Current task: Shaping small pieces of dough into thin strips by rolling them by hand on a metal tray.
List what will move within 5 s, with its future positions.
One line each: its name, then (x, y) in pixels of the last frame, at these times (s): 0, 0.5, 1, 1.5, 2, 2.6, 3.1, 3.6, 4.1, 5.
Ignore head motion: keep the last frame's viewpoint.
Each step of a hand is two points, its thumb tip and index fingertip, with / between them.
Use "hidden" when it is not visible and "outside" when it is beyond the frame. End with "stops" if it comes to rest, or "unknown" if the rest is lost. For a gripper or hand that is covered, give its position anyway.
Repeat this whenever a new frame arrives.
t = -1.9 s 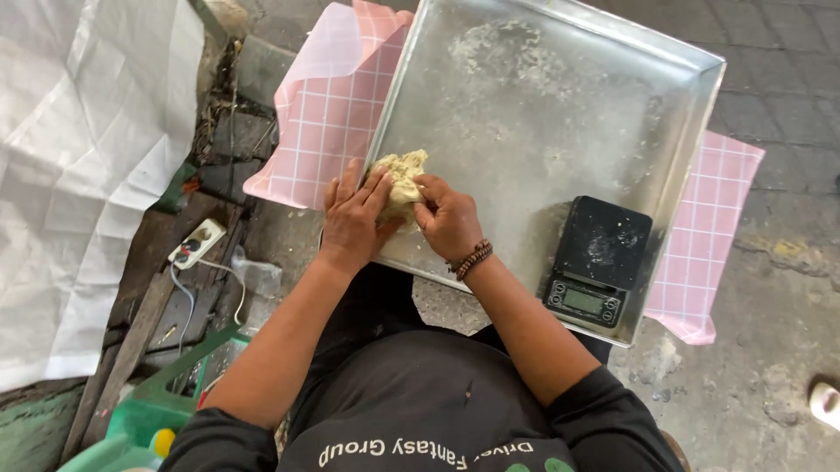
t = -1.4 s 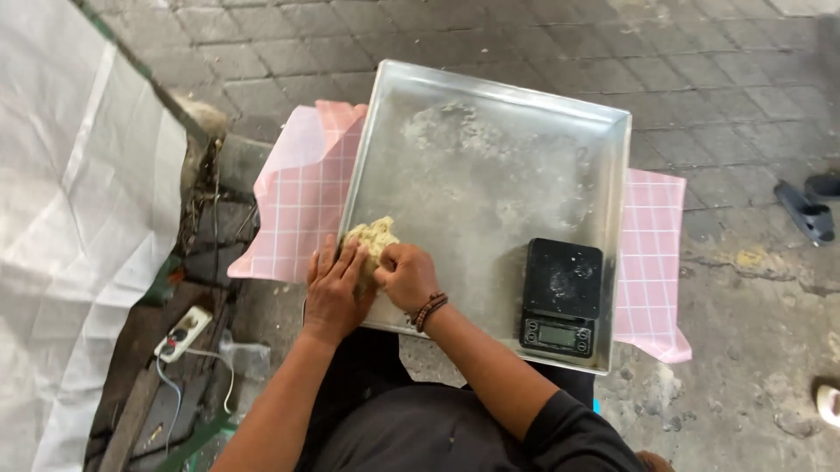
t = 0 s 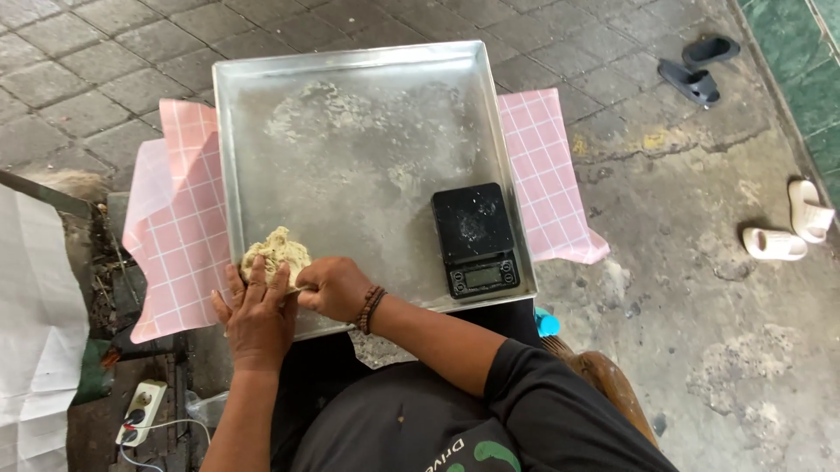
small piece of pale dough: hidden (444, 224) (467, 225) (467, 225) (467, 225) (472, 228) hidden hidden hidden hidden
left hand: (296, 296)/(286, 265) (298, 293)/(279, 260) (301, 297)/(264, 263) (306, 299)/(281, 263) (307, 292)/(289, 267) (307, 296)/(271, 262) (300, 279)/(267, 255) (319, 255)/(316, 218) (351, 318)/(320, 248) (409, 384)/(398, 286)
right hand: (299, 296)/(295, 288) (447, 225)/(446, 222) (483, 206)/(480, 199) (295, 294)/(295, 276) (344, 270)/(342, 265) (477, 224)/(475, 220) (474, 218)/(475, 216) (349, 279)/(327, 274) (409, 254)/(329, 228) (412, 238)/(340, 223)

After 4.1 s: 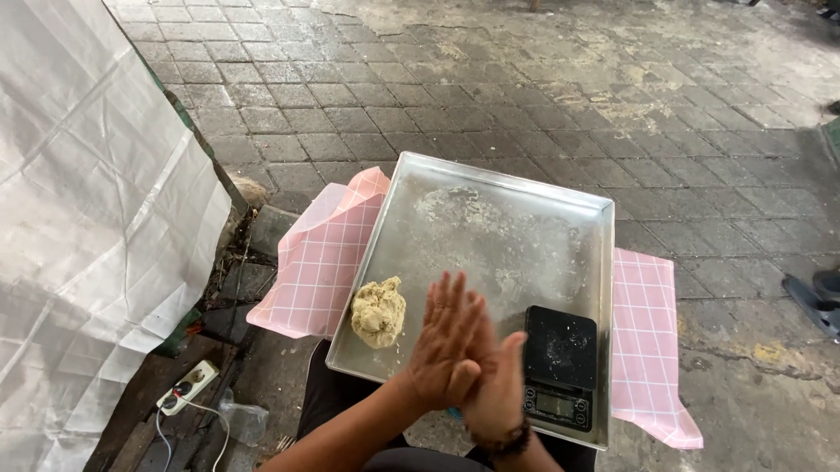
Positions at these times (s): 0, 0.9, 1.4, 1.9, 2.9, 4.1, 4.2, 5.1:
left hand: (473, 362)/(475, 298) (506, 437)/(528, 350) (488, 373)/(495, 306) (509, 422)/(523, 343) (490, 385)/(493, 317) (496, 408)/(499, 336) (505, 419)/(516, 343) (502, 388)/(505, 315)
right hand: (524, 336)/(465, 290) (525, 326)/(473, 290) (524, 331)/(459, 294) (525, 329)/(479, 284) (533, 331)/(476, 294) (538, 328)/(482, 289) (535, 332)/(481, 292) (531, 319)/(473, 291)

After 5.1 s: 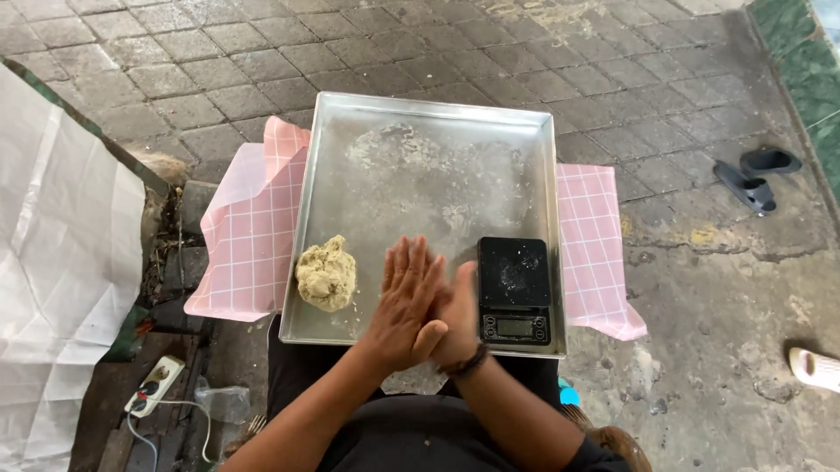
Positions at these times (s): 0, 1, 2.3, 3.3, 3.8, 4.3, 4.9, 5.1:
left hand: (450, 333)/(443, 259) (447, 336)/(440, 259) (455, 367)/(466, 287) (459, 360)/(455, 280) (445, 357)/(449, 277) (457, 352)/(452, 278) (444, 326)/(436, 254) (450, 335)/(444, 265)
right hand: (472, 257)/(410, 240) (464, 272)/(404, 245) (475, 261)/(417, 233) (479, 264)/(418, 233) (465, 267)/(404, 244) (471, 264)/(412, 238) (481, 262)/(424, 233) (465, 356)/(461, 274)

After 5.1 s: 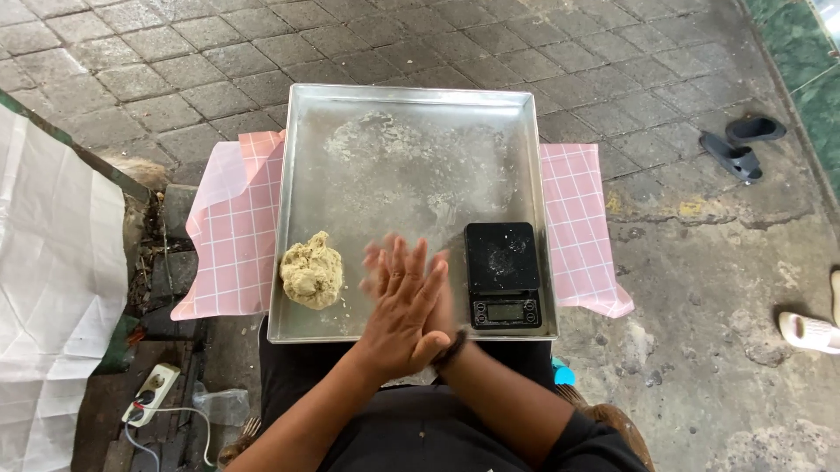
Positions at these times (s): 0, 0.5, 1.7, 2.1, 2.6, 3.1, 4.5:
left hand: (439, 322)/(429, 252) (434, 313)/(419, 241) (452, 333)/(438, 259) (452, 333)/(440, 260) (435, 314)/(426, 252) (441, 332)/(433, 260) (441, 323)/(423, 251)
right hand: (453, 343)/(446, 260) (432, 255)/(377, 236) (493, 273)/(444, 212) (462, 260)/(398, 228) (469, 255)/(400, 228) (467, 255)/(403, 231) (453, 258)/(385, 238)

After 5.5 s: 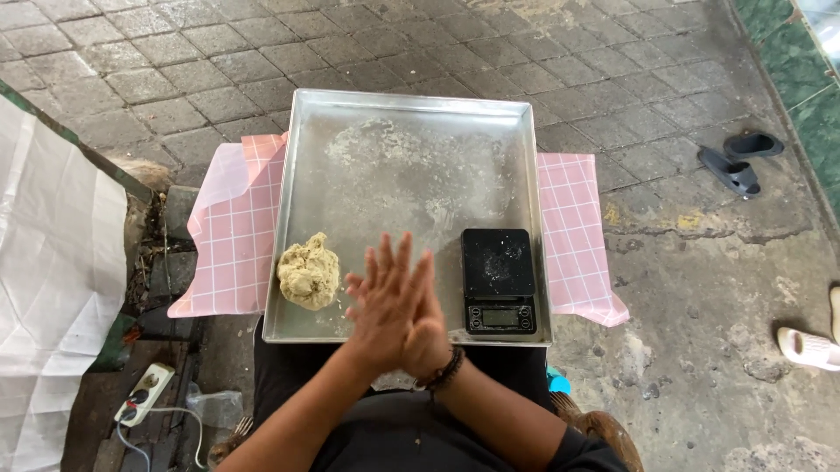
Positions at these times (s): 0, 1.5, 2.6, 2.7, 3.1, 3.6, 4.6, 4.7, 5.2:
left hand: (439, 328)/(429, 256) (437, 321)/(425, 247) (440, 323)/(429, 248) (443, 333)/(432, 258) (450, 344)/(445, 268) (447, 338)/(441, 260) (452, 342)/(441, 266) (447, 338)/(437, 261) (432, 315)/(414, 242)
right hand: (463, 305)/(416, 245) (436, 266)/(373, 237) (465, 304)/(435, 237) (469, 281)/(438, 218) (463, 269)/(424, 216) (431, 271)/(386, 232) (450, 255)/(384, 234) (440, 260)/(378, 241) (454, 262)/(383, 240)

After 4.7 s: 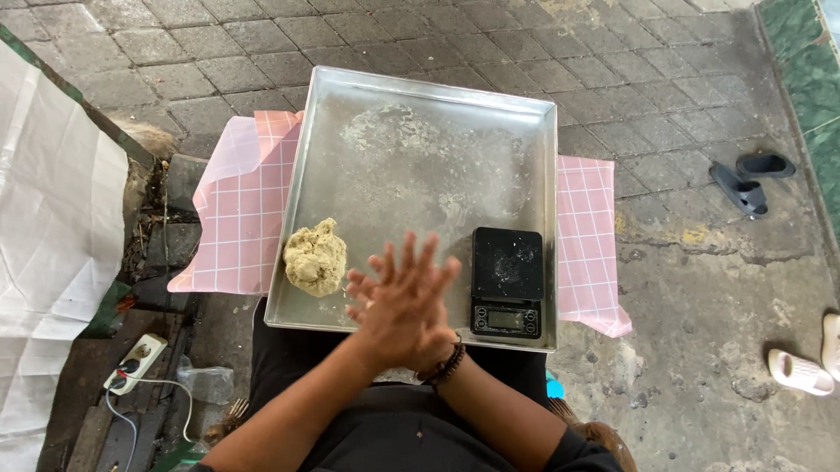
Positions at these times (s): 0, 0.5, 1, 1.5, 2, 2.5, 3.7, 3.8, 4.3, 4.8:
left hand: (459, 339)/(456, 260) (447, 315)/(433, 239) (457, 338)/(455, 261) (456, 335)/(452, 260) (447, 318)/(435, 243) (456, 323)/(447, 250) (445, 314)/(436, 240) (447, 316)/(434, 243) (451, 351)/(450, 259) (446, 341)/(429, 244)
right hand: (459, 260)/(396, 235) (473, 264)/(403, 235) (472, 243)/(401, 218) (455, 257)/(390, 232) (456, 254)/(390, 237) (465, 345)/(462, 258) (459, 282)/(409, 249) (469, 271)/(420, 239) (453, 281)/(415, 243) (476, 257)/(410, 227)

